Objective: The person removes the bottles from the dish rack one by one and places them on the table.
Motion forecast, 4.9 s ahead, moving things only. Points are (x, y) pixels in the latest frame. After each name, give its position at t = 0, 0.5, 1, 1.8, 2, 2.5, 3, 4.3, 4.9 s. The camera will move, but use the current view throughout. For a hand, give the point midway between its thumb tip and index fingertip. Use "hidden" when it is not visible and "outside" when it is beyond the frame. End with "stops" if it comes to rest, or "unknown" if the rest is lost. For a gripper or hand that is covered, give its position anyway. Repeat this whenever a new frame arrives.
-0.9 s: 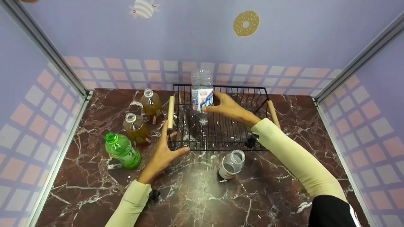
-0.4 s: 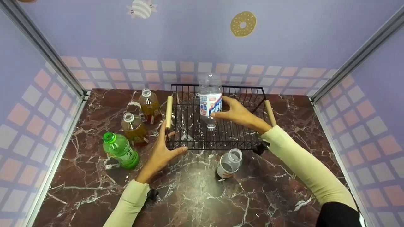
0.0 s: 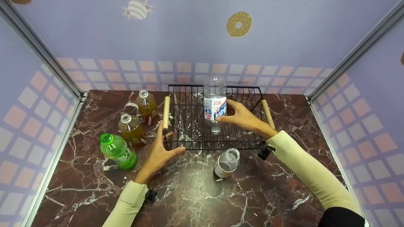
clear plastic bottle with blue and white label: (215, 106) (222, 111) (224, 109) (220, 112) (218, 113) (217, 121) (216, 122) (212, 131) (211, 135)
left hand: (171, 131) (171, 131) (171, 131) (171, 131) (171, 131) (171, 131) (175, 132) (197, 133) (203, 134)
right hand: (216, 107) (223, 113) (228, 113) (226, 114) (225, 115) (225, 116) (225, 116) (220, 122) (217, 126)

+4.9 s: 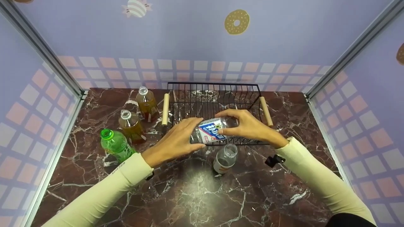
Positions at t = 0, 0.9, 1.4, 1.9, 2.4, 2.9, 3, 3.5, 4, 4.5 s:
clear plastic bottle with blue and white label: (209, 131) (205, 135) (200, 137) (195, 142) (185, 145) (175, 147) (174, 148) (177, 153) (182, 158) (189, 160)
left hand: (201, 130) (203, 134) (197, 136) (190, 142) (182, 143) (175, 146) (175, 148) (178, 153) (182, 156) (190, 157)
right hand: (215, 122) (211, 126) (214, 121) (220, 114) (225, 114) (225, 115) (225, 116) (224, 117) stops

